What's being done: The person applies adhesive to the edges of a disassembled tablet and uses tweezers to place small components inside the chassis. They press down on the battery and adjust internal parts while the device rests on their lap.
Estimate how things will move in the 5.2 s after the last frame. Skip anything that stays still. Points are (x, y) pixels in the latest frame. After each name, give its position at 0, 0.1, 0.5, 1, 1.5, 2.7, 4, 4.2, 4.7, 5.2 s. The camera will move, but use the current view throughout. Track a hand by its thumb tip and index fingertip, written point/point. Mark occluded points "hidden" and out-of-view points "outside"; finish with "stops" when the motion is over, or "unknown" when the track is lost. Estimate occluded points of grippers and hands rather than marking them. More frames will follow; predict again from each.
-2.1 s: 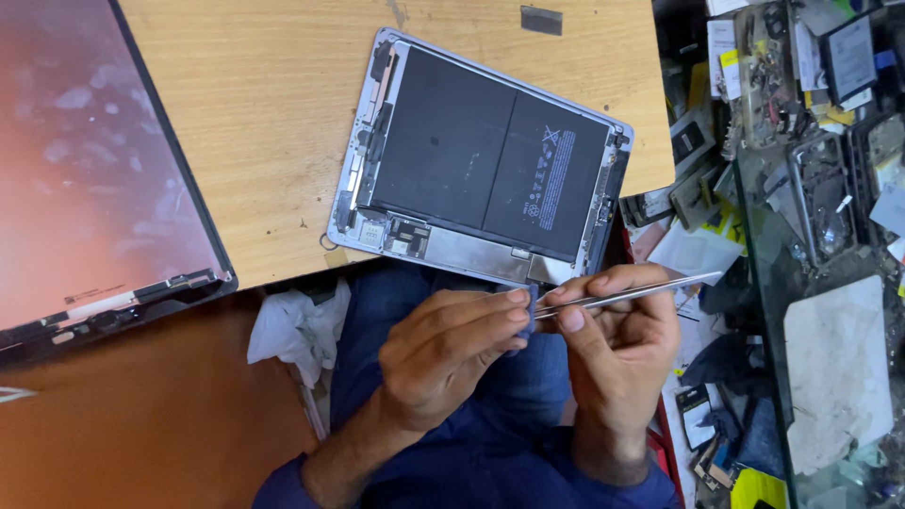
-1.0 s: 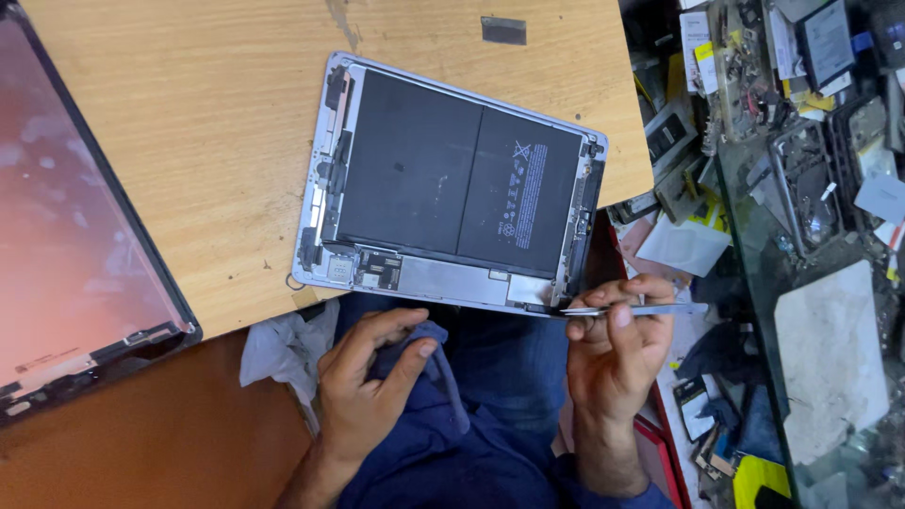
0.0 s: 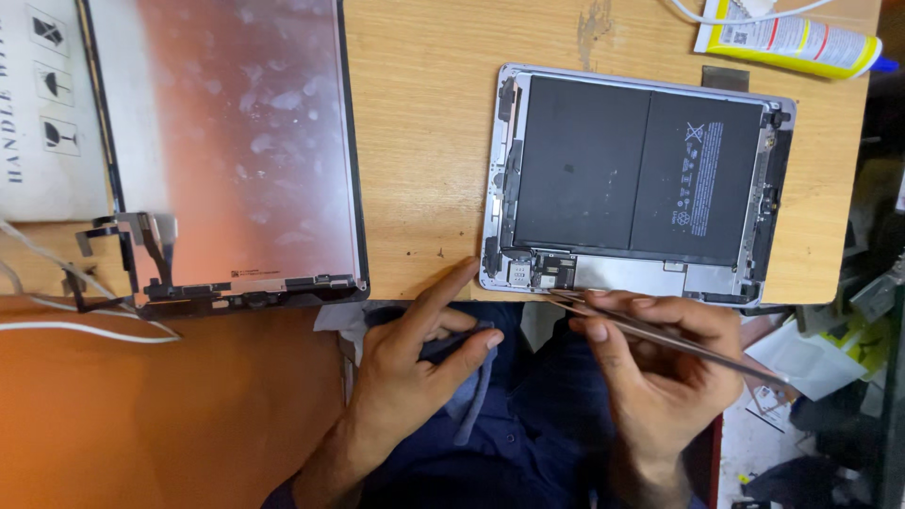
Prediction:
metal tweezers: (665, 339) (653, 345) (639, 340) (638, 347) (628, 387) (628, 195) (570, 222) (568, 225) (558, 251) (553, 266)
blue cloth: (471, 379) (474, 373) (475, 367) (500, 366) (525, 389) (476, 344) (473, 348) (473, 349) (468, 349) (464, 349)
left hand: (493, 341)/(465, 260) (495, 339)/(468, 259) (499, 338)/(472, 262) (491, 350)/(469, 286) (519, 385)/(512, 377) (490, 353)/(465, 321) (483, 357)/(458, 332) (481, 359)/(456, 331) (480, 362)/(455, 334) (474, 356)/(449, 332)
right hand: (604, 318)/(651, 307) (595, 323)/(641, 314) (590, 319)/(624, 314) (603, 343)/(631, 339) (569, 383)/(597, 367) (533, 201)/(575, 168) (508, 233)/(534, 210) (507, 231)/(532, 211) (501, 254)/(526, 232) (500, 266)/(519, 254)

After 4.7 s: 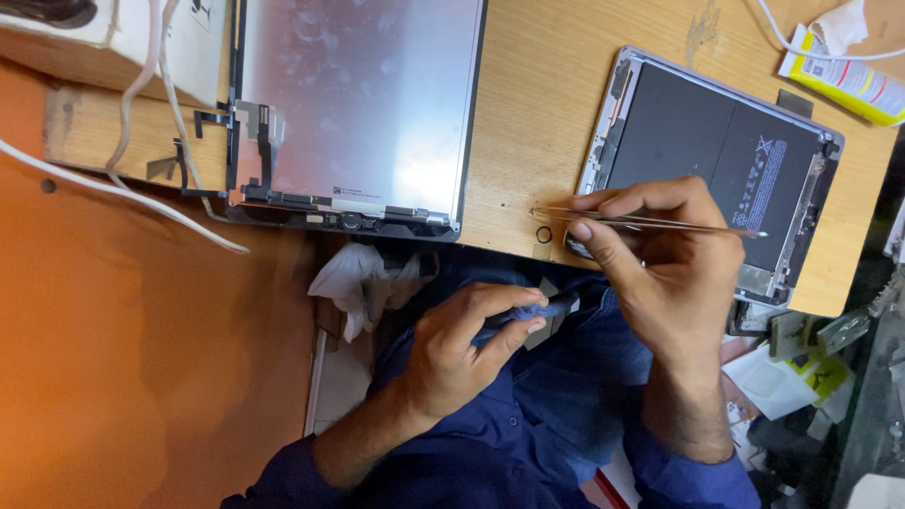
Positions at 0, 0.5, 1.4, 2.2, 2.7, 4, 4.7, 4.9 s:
opened tablet chassis with battery: (710, 173) (710, 173) (710, 173) (710, 173) (707, 227) (688, 307) (664, 235) (658, 245)
metal tweezers: (648, 223) (634, 239) (666, 354) hidden hidden (849, 409) (891, 231) (863, 182)
blue cloth: (534, 310) (532, 308) (563, 345) (508, 365) (504, 365) (579, 361) (535, 398) (558, 408)
small dark rectangular blade: (795, 103) (795, 103) (795, 103) (795, 103) (795, 103) (592, 223) (546, 41) (546, 41)
left hand: (540, 324)/(527, 292) (537, 318)/(523, 288) (566, 348)/(554, 327) (480, 338)/(475, 307) (512, 306)/(523, 287) (642, 262)/(629, 273) (595, 316)/(600, 310) (619, 339)/(624, 345)
right hand: (585, 221)/(619, 201) (578, 235)/(603, 224) (607, 343)/(634, 332) (666, 321)/(697, 307) (725, 334)/(744, 314) (813, 394)/(786, 359) (842, 231)/(799, 216) (817, 195)/(780, 187)

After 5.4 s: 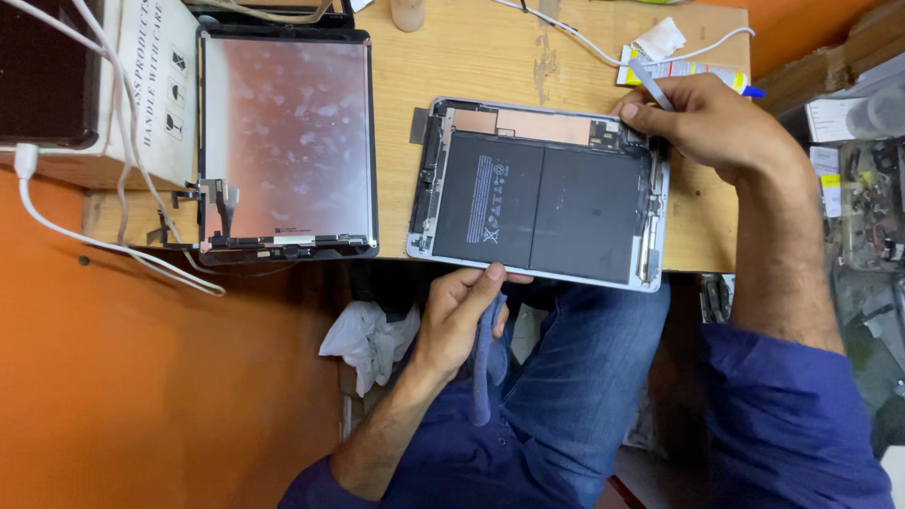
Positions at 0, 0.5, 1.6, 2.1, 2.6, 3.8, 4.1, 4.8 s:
opened tablet chassis with battery: (540, 194) (587, 208) (521, 260) (516, 293) stops
metal tweezers: (655, 91) (688, 113) (765, 78) (730, 111) (723, 117) (726, 126) stops
blue cloth: (486, 356) hidden (470, 408) (461, 424) stops
left hand: (495, 268)/(527, 282) (469, 185)/(462, 150) (468, 350)/(472, 359) (452, 368)/(452, 362) stops
right hand: (631, 116)/(620, 117) (662, 131)/(653, 135) (706, 106)/(743, 78) (674, 132)/(712, 113) (669, 130)/(701, 113) (668, 136)/(706, 125) stops

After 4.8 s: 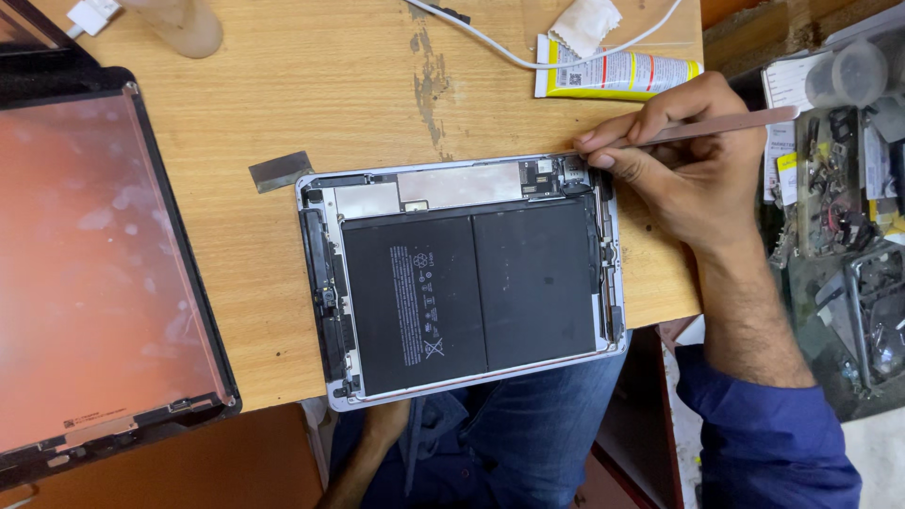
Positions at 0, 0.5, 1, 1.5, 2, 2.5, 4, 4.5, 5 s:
opened tablet chassis with battery: (462, 277) (455, 273) (448, 264) (466, 275) stops
metal tweezers: (682, 131) (685, 133) (679, 126) (673, 139) (662, 153) (670, 138) stops
left hand: (409, 378)/(411, 369) (408, 375)/(408, 362) (410, 371)/(413, 361) (523, 442)/(514, 420) (465, 363)/(487, 297) (463, 361)/(490, 298) (456, 361)/(490, 302) (459, 361)/(487, 299) (466, 361)/(493, 298)
right hand: (607, 141)/(655, 134) (610, 141)/(651, 135) (603, 137)/(648, 131) (600, 144)/(644, 133) (590, 155)/(617, 143) (594, 148)/(627, 143) (593, 148)/(635, 140) (592, 145)/(622, 143) (600, 149)/(631, 141)

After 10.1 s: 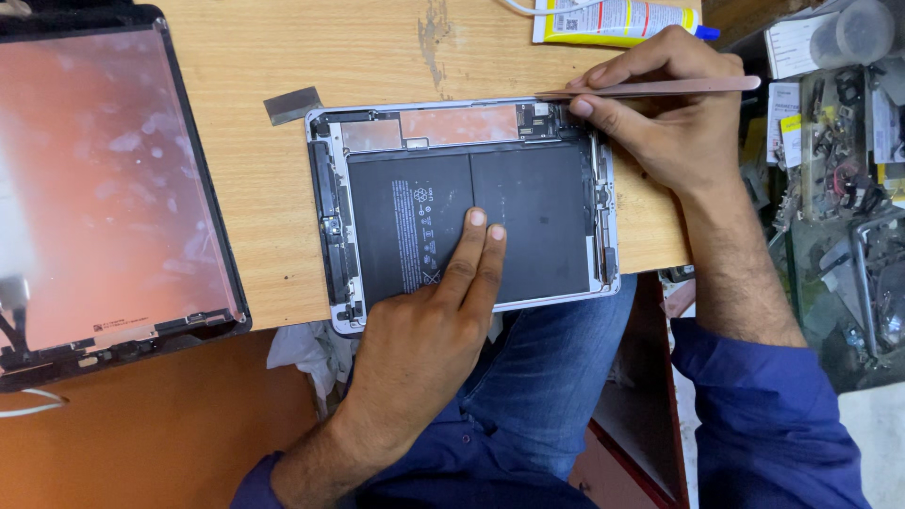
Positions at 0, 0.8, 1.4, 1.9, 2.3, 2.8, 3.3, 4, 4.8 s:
metal tweezers: (649, 89) (648, 97) (646, 98) (670, 88) (648, 383) (573, 417) (561, 424) (673, 400) (673, 274)
blue cloth: hidden hidden hidden hidden (435, 434) (485, 391) (484, 390) (444, 416) (439, 384)
left hand: (466, 294)/(487, 238) (468, 293)/(484, 237) (464, 291)/(484, 237) (487, 307)/(487, 239) (469, 392)/(460, 375) (460, 403)/(463, 349) (480, 421)/(476, 371) (437, 412)/(437, 407) (434, 360)/(425, 374)
right hand: (584, 98)/(612, 87) (587, 107)/(600, 94) (590, 107)/(603, 106) (608, 99)/(638, 88) (625, 392)/(641, 368) (530, 409)/(544, 398) (510, 415)/(522, 407) (650, 396)/(657, 390) (636, 229)/(658, 232)

